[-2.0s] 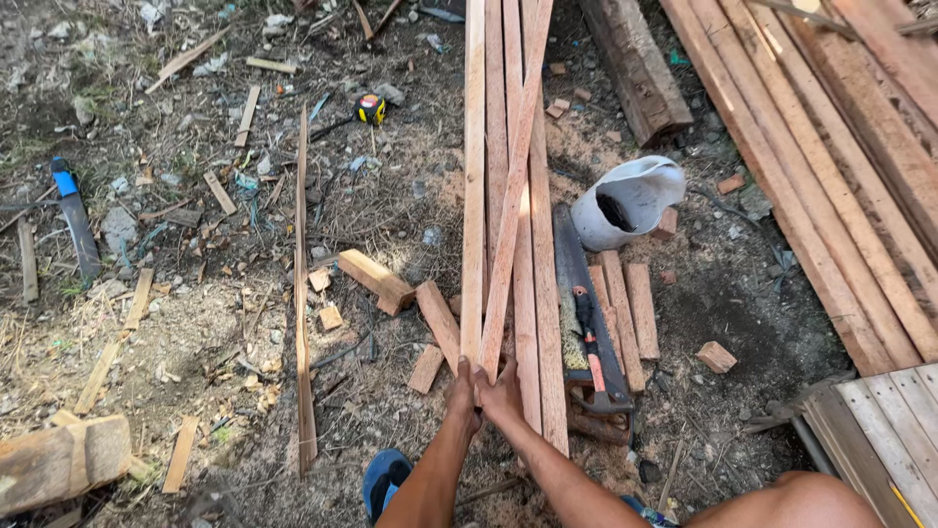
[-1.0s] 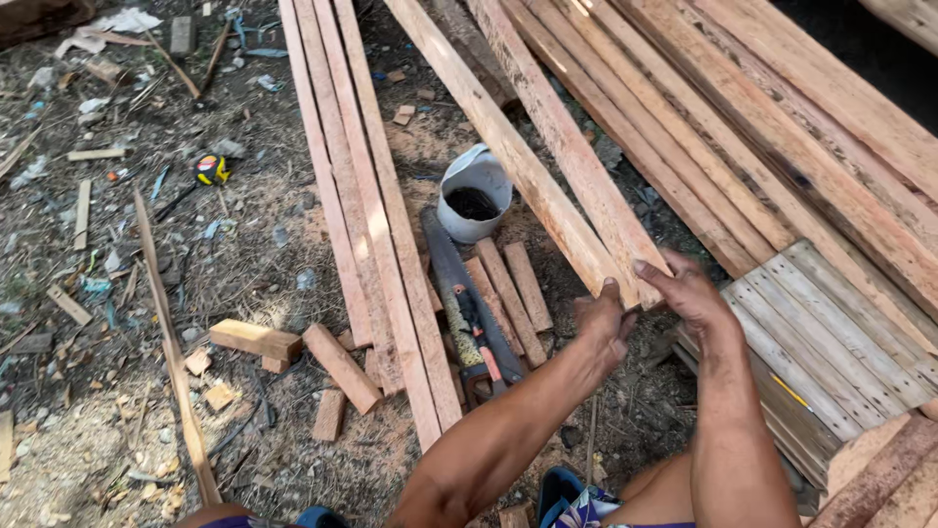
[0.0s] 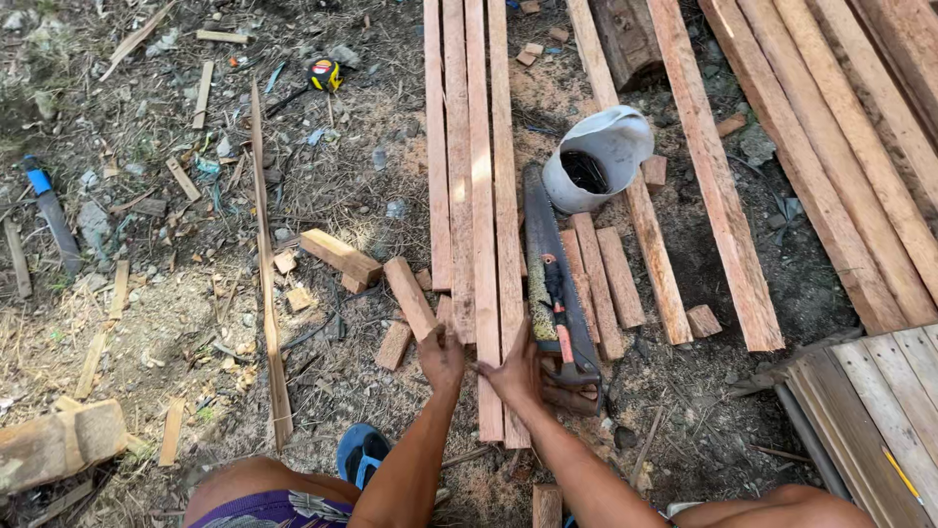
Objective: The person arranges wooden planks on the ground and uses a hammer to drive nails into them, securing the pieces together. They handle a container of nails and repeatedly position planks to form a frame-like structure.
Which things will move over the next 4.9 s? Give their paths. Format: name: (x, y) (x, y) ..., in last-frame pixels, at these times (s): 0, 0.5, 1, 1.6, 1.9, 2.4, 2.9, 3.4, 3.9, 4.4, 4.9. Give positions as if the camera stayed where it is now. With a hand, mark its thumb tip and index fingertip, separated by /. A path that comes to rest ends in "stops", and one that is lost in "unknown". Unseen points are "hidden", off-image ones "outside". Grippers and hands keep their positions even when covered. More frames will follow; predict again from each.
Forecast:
long pinkish speckled plank: (460, 169) (469, 173) (387, 58) (387, 58) (387, 58) (387, 58) (387, 58) (387, 58) (387, 58) (387, 58) hidden
long pink wooden plank: (482, 220) (498, 232) (479, 157) (479, 157) (479, 157) (479, 157) (479, 157) (479, 157) (479, 157) (479, 157) hidden
long tan wooden plank: (506, 220) (531, 234) (486, 51) (486, 51) (486, 51) (486, 51) (486, 51) (486, 51) (486, 51) (486, 51) hidden
thick timber block with white patches: (56, 447) (56, 447) (56, 447) outside outside outside outside (63, 424) (93, 244) (113, 219) (140, 214)
left hand: (453, 334)/(443, 325) (496, 320)/(467, 319) (306, 305)/(304, 303) (62, 426)/(12, 506) (62, 406)/(22, 483) (109, 411)/(64, 492) (155, 479)/(183, 466) (103, 436)/(133, 393) (119, 262)/(174, 266) (198, 241)/(206, 252) (136, 445)/(133, 458)
right hand: (473, 370)/(532, 321) (532, 349)/(566, 316) (328, 343)/(326, 301) (129, 446)/(136, 421) (109, 419)/(117, 394) (75, 395)/(81, 370) (150, 446)/(83, 410) (188, 382)/(127, 336) (203, 249)/(165, 197) (250, 219)/(218, 172) (93, 433)/(86, 431)

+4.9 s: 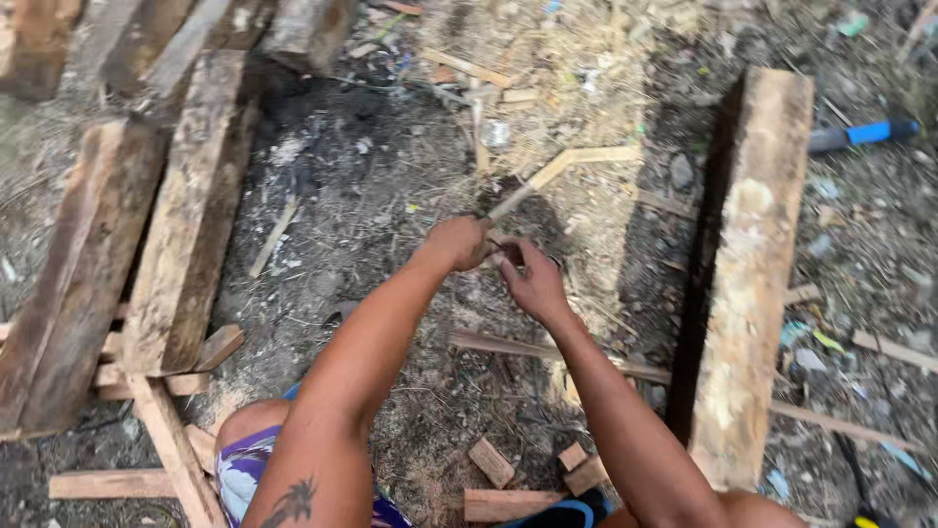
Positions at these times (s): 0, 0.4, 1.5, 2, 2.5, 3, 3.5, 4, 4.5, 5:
thick weathered timber block: (191, 213) (191, 213) (264, 225) (328, 207) (470, 217) (454, 184) (454, 184) (454, 184) hidden hidden
claw hammer with wooden handle: (510, 202) (254, 367) (246, 393) (246, 393) (387, 335) (372, 363) stops
left hand: (485, 253)/(479, 238) (255, 318)/(206, 280) (320, 338)/(276, 323) (360, 345)/(332, 309) (414, 371)/(392, 347) (307, 299)/(290, 285) (107, 390)/(104, 379) outside/(9, 410) outside outside
right hand: (499, 258)/(507, 239) (348, 313)/(361, 301) (278, 277)/(317, 235) (328, 271)/(372, 230) (437, 263)/(486, 237) (313, 280)/(320, 261) (164, 363)/(174, 356) (22, 368)/(42, 361) outside outside

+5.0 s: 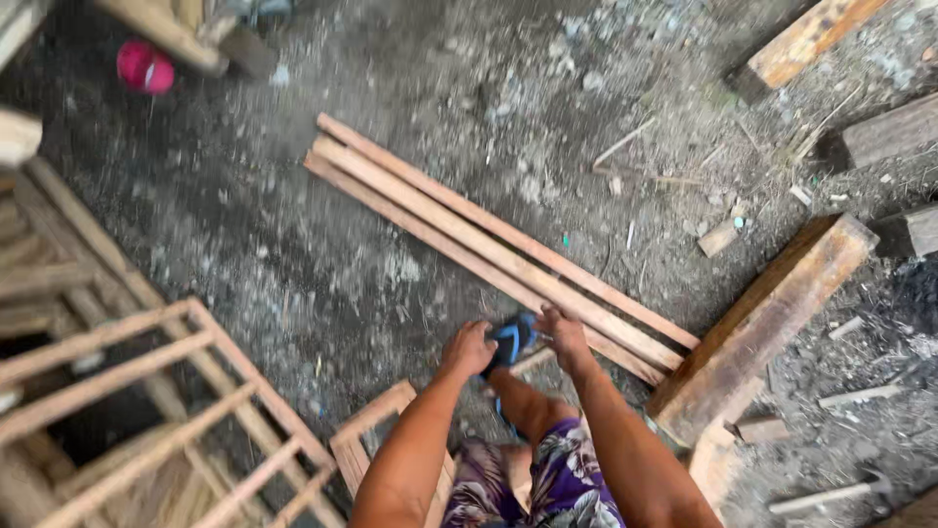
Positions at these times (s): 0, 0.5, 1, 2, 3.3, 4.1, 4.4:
short pale wooden plank: (491, 252) (491, 252) (449, 233) (407, 108) (424, 62) stops
short thin reddish plank: (506, 230) (506, 230) (506, 230) (506, 230) (395, 162) (386, 86) (386, 86)
pair of short pinkish planks: (476, 268) (476, 268) (476, 268) (476, 268) (476, 268) (482, 254) (452, 238)
left hand: (495, 343)/(486, 319) (487, 267)/(501, 234) (447, 248)/(468, 232) (437, 149)/(431, 112) (335, 171)/(342, 148) (421, 235)/(452, 208) (397, 226)/(427, 197)
right hand: (547, 307)/(542, 306) (546, 268)/(538, 281) (519, 250)/(514, 261) (473, 234)/(478, 242) (395, 153)/(396, 154) (497, 267)/(496, 272) (488, 260)/(484, 247)

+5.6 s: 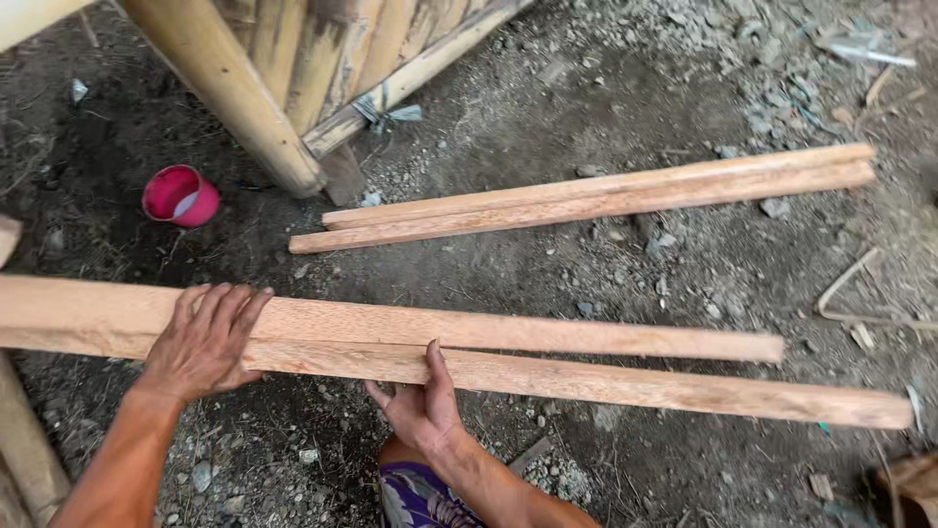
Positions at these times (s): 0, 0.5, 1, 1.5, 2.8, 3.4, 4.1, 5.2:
thick reddish-brown timber block: (912, 491) (912, 491) outside outside outside outside hidden hidden
pair of short pinkish planks: (403, 346) (517, 241) (517, 241) (517, 241) hidden hidden hidden hidden
left hand: (265, 376)/(272, 282) (507, 304)/(503, 244) (767, 414)/(769, 390) (886, 505)/(869, 461) outside outside unknown
right hand: (438, 342)/(409, 333) (592, 302)/(580, 301) outside outside outside unknown

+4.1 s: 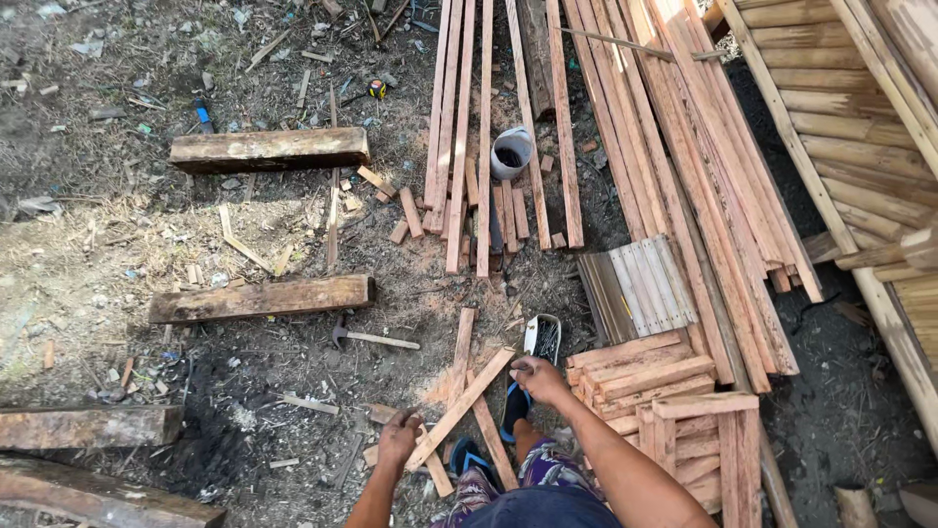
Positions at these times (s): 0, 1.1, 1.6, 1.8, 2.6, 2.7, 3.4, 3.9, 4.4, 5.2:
long pinkish speckled plank: (448, 110) (448, 110) (448, 110) (452, 136) (423, 26) (426, 24) (408, 65) (393, 94) (363, 78) (255, 141)
left hand: (419, 417)/(418, 407) (410, 239)/(412, 235) (415, 206)/(417, 202) (413, 211)/(414, 207) (385, 70)/(394, 102) (390, 61)/(389, 92) (369, 194)/(342, 184) (332, 182)/(302, 180) (311, 260)/(287, 241) (156, 154)/(125, 142)
right hand: (508, 373)/(510, 366) (435, 230)/(439, 226) (432, 225)/(451, 217) (431, 223)/(447, 217) (398, 102)/(396, 107) (402, 97)/(393, 101) (397, 102)/(401, 125) (357, 173)/(353, 182) (348, 223)/(350, 238) (227, 159)/(223, 175)

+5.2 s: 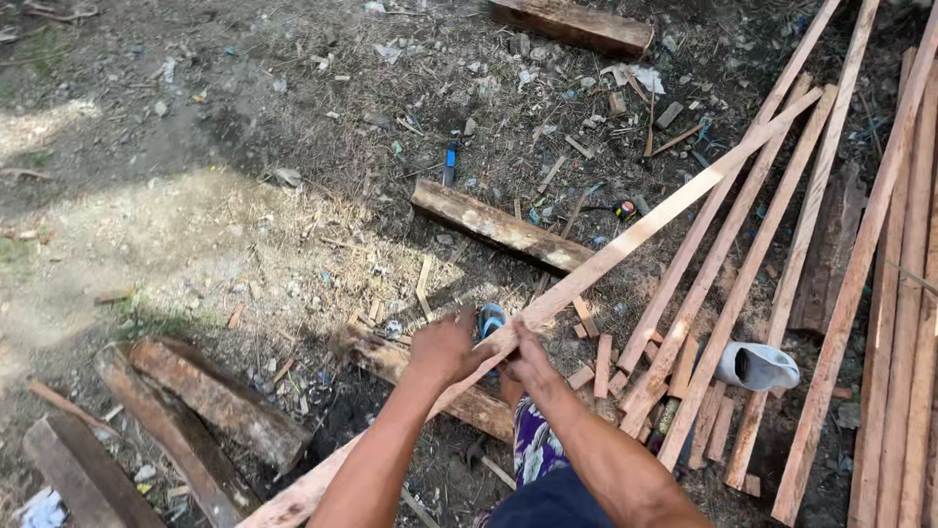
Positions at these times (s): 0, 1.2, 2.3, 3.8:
long pinkish speckled plank: (550, 301) (393, 20) (465, 123) (484, 340)
left hand: (495, 350)/(465, 308) (302, 29)/(316, 3) (460, 17)/(483, 26) (544, 99)/(561, 105)
right hand: (515, 309)/(500, 318) (431, 45)/(425, 50) (484, 136)/(486, 135) (504, 165)/(504, 176)

